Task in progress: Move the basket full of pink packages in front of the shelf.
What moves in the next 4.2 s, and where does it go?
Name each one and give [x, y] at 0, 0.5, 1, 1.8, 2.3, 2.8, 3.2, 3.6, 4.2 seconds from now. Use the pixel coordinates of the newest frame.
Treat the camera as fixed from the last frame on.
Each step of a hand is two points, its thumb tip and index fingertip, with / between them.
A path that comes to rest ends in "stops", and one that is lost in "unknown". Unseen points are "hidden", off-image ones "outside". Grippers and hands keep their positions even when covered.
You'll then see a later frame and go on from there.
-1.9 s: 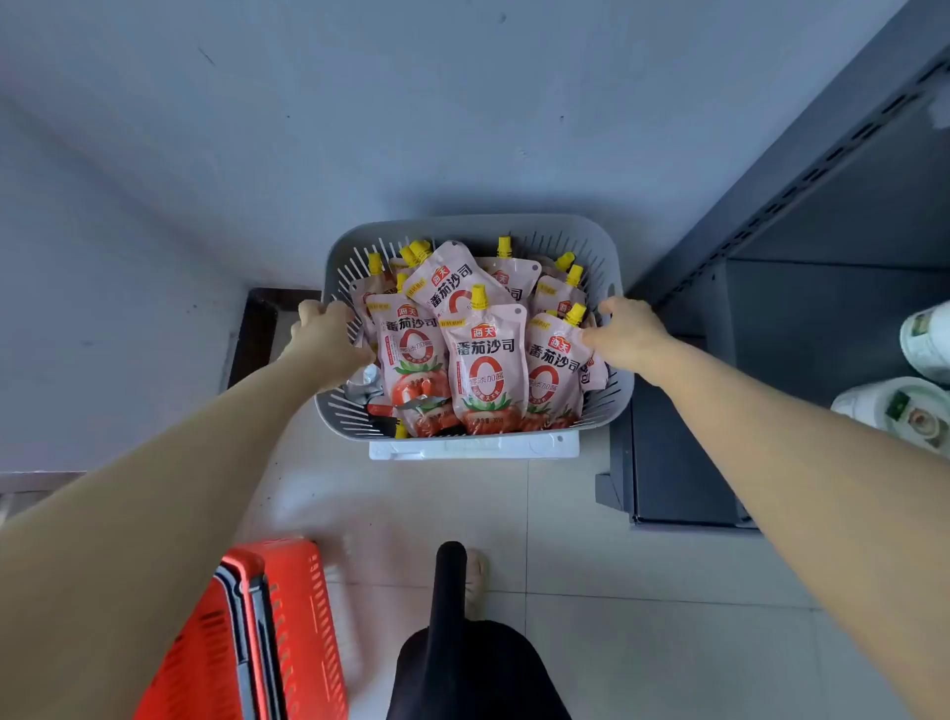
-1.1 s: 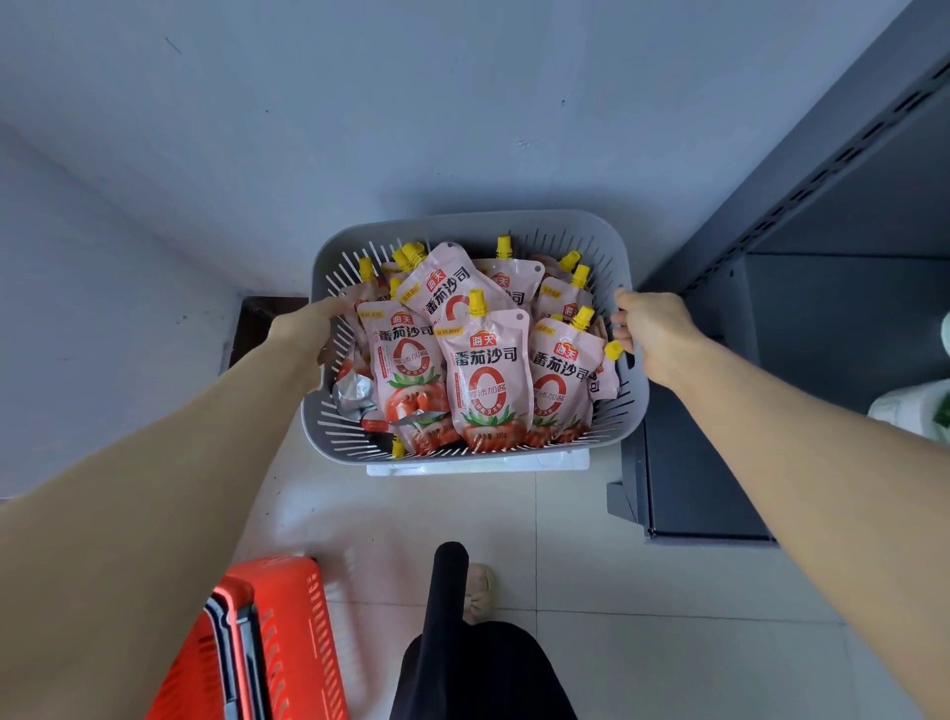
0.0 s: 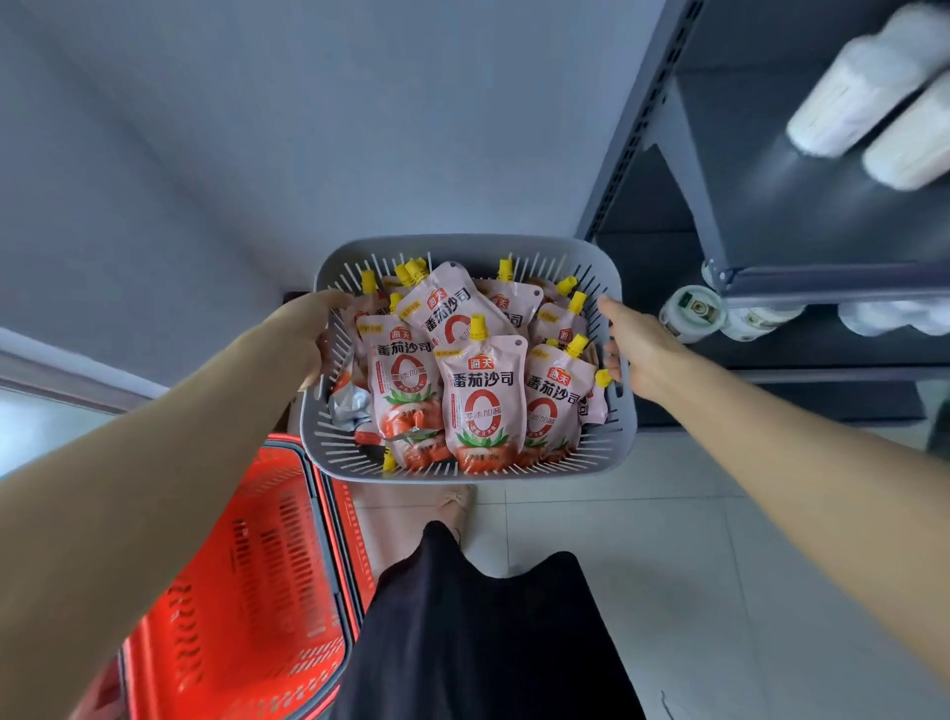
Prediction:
gray slotted plastic basket: [469, 359] [622, 552] outside outside hidden hidden hidden hidden hidden
left hand: [364, 304]/[354, 323] [491, 413]/[463, 443] [858, 568]/[814, 580] outside outside outside outside unknown
right hand: [596, 296]/[592, 325] [807, 493]/[803, 533] outside unknown

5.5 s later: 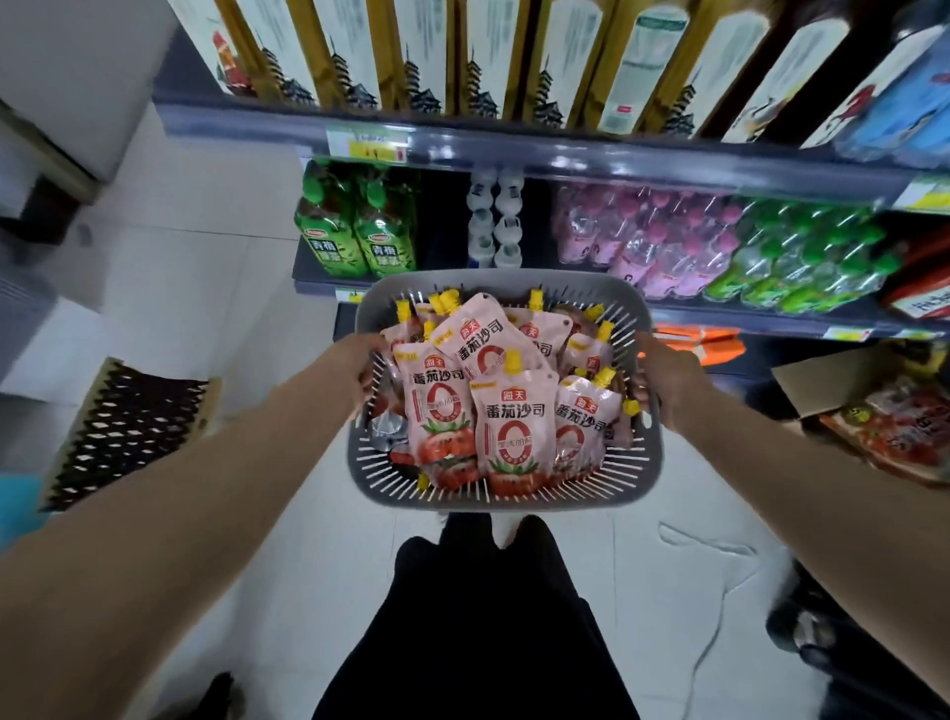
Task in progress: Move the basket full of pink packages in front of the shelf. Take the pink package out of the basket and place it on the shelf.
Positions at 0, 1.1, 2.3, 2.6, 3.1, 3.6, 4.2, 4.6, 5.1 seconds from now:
gray slotted plastic basket: [505, 390] [518, 291] [511, 300] stops
pink ketchup pouch with yellow cap: [439, 402] [439, 402] [455, 344] [439, 299] outside hidden outside outside outside
pink ketchup pouch with yellow cap: [515, 432] [515, 432] [520, 363] [531, 303] outside hidden outside outside outside
left hand: [389, 359]/[376, 359] [415, 314]/[416, 312] [441, 336]/[438, 335] [416, 292]/[406, 282] outside unknown
right hand: [634, 332]/[634, 351] [600, 299]/[614, 317] [536, 325]/[537, 320] [563, 260]/[560, 270] outside unknown

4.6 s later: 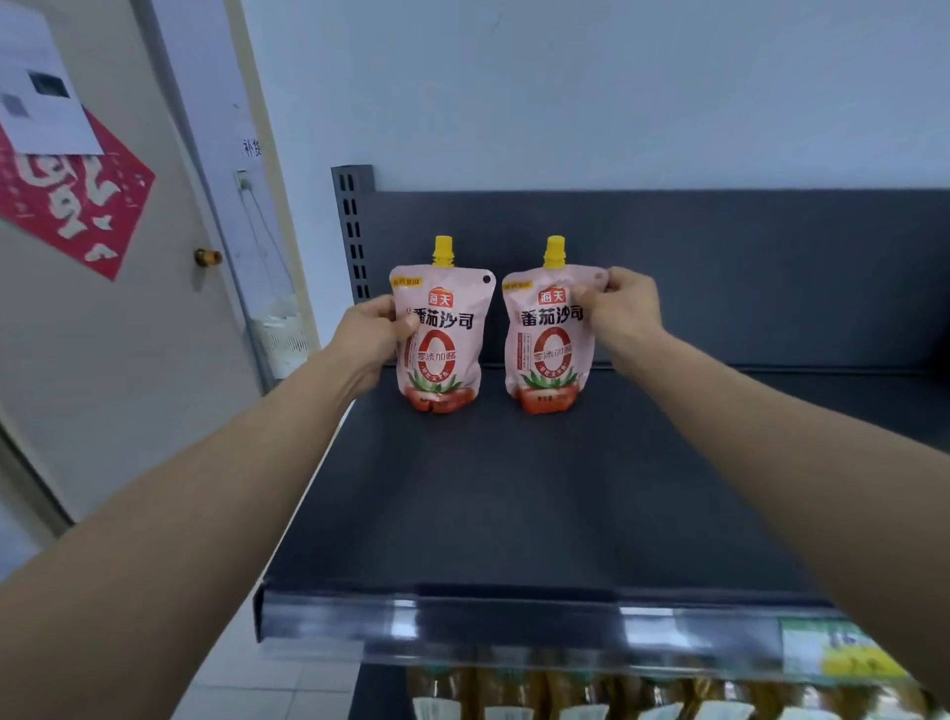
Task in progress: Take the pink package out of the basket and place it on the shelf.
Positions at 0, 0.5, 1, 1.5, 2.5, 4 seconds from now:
pink ketchup pouch with yellow cap: [551, 338] [542, 332] [535, 325] [514, 314] stops
left hand: [412, 320]/[423, 308] [423, 331]/[430, 317] [408, 323]/[394, 305] [769, 643]/[782, 626] outside outside
right hand: [582, 285]/[578, 297] [551, 316]/[551, 303] [575, 311]/[585, 296] [833, 590]/[815, 591] outside outside

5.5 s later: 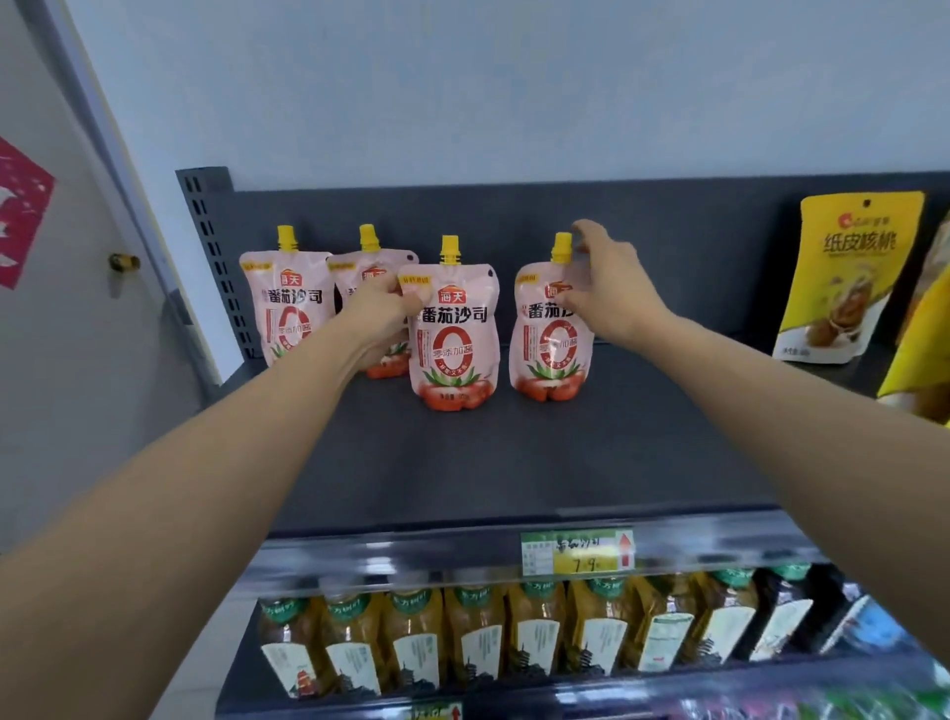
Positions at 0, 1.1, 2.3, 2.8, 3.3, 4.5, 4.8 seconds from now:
pink ketchup pouch with yellow cap: [453, 336] [462, 311] stops
pink ketchup pouch with yellow cap: [552, 330] [542, 304] stops
left hand: [426, 299]/[435, 286] [447, 327]/[440, 304] [651, 632]/[648, 623] outside outside outside outside
right hand: [564, 293]/[574, 225] [550, 317]/[563, 297] [671, 598]/[669, 606] outside outside outside outside

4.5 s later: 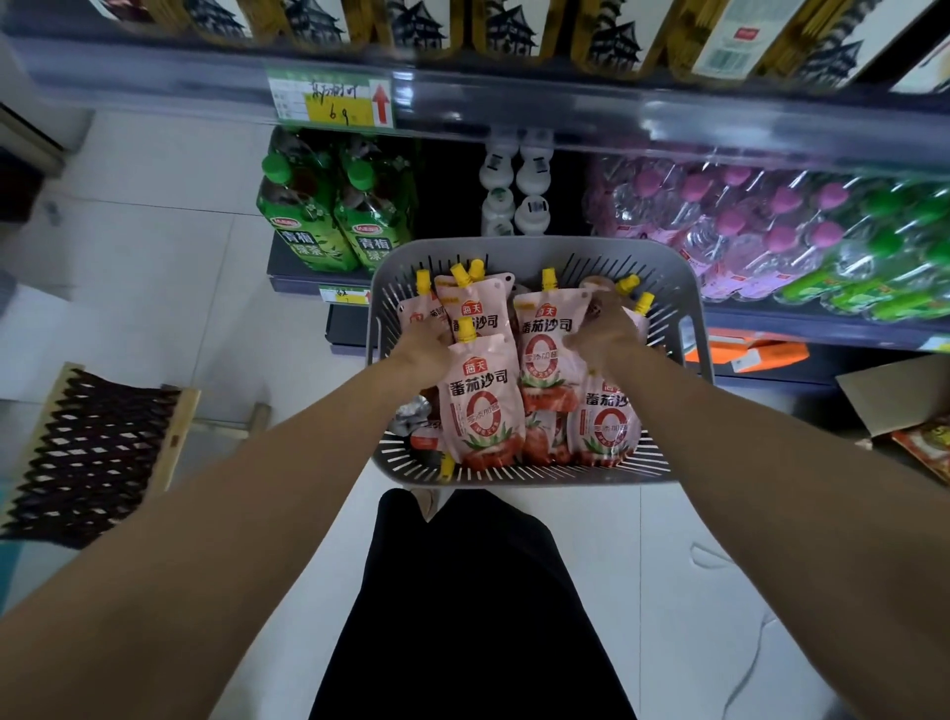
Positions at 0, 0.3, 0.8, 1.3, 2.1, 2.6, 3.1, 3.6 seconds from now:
pink ketchup pouch with yellow cap: [481, 401] [486, 405] [491, 404] [523, 273] hidden hidden hidden hidden
pink ketchup pouch with yellow cap: [549, 349] [546, 354] [559, 365] [744, 158] hidden hidden hidden hidden
left hand: [456, 349]/[455, 350] [459, 378]/[453, 361] [464, 379]/[473, 360] [454, 196]/[481, 207] unknown
right hand: [562, 335]/[592, 300] [564, 327]/[571, 328] [571, 342]/[588, 341] [746, 119]/[725, 154] unknown

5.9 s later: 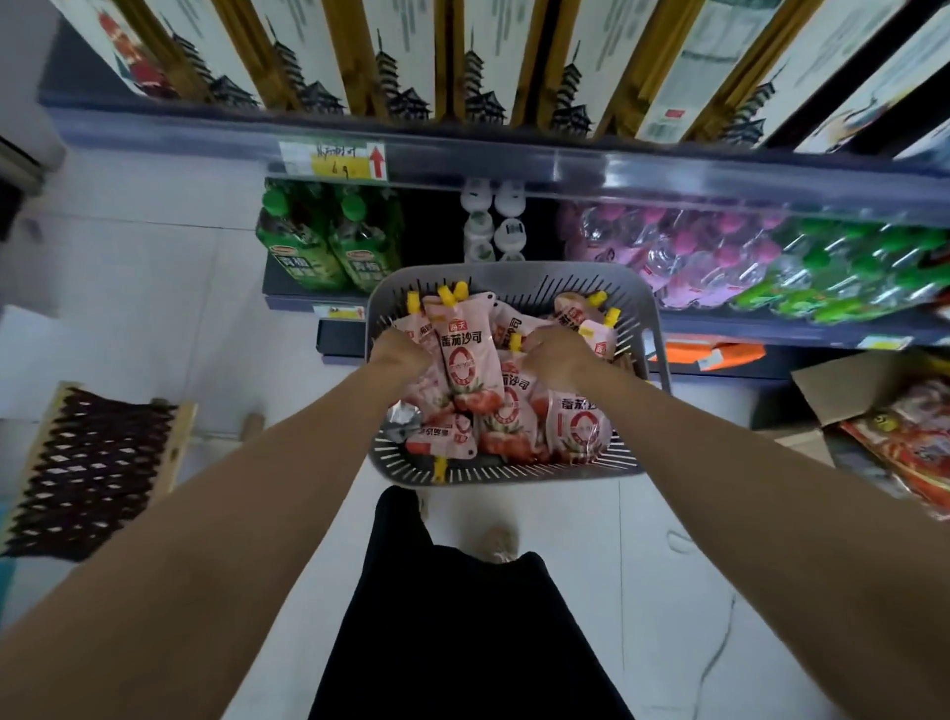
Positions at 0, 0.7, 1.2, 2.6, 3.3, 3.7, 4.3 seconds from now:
pink ketchup pouch with yellow cap: [422, 371] [433, 371] [465, 363] hidden hidden hidden hidden
pink ketchup pouch with yellow cap: [466, 353] [469, 357] [521, 353] hidden hidden hidden hidden
left hand: [430, 361]/[426, 353] [430, 342]/[434, 343] [483, 364]/[470, 339] unknown
right hand: [518, 355]/[533, 361] [485, 339]/[496, 336] [547, 334]/[547, 350] unknown

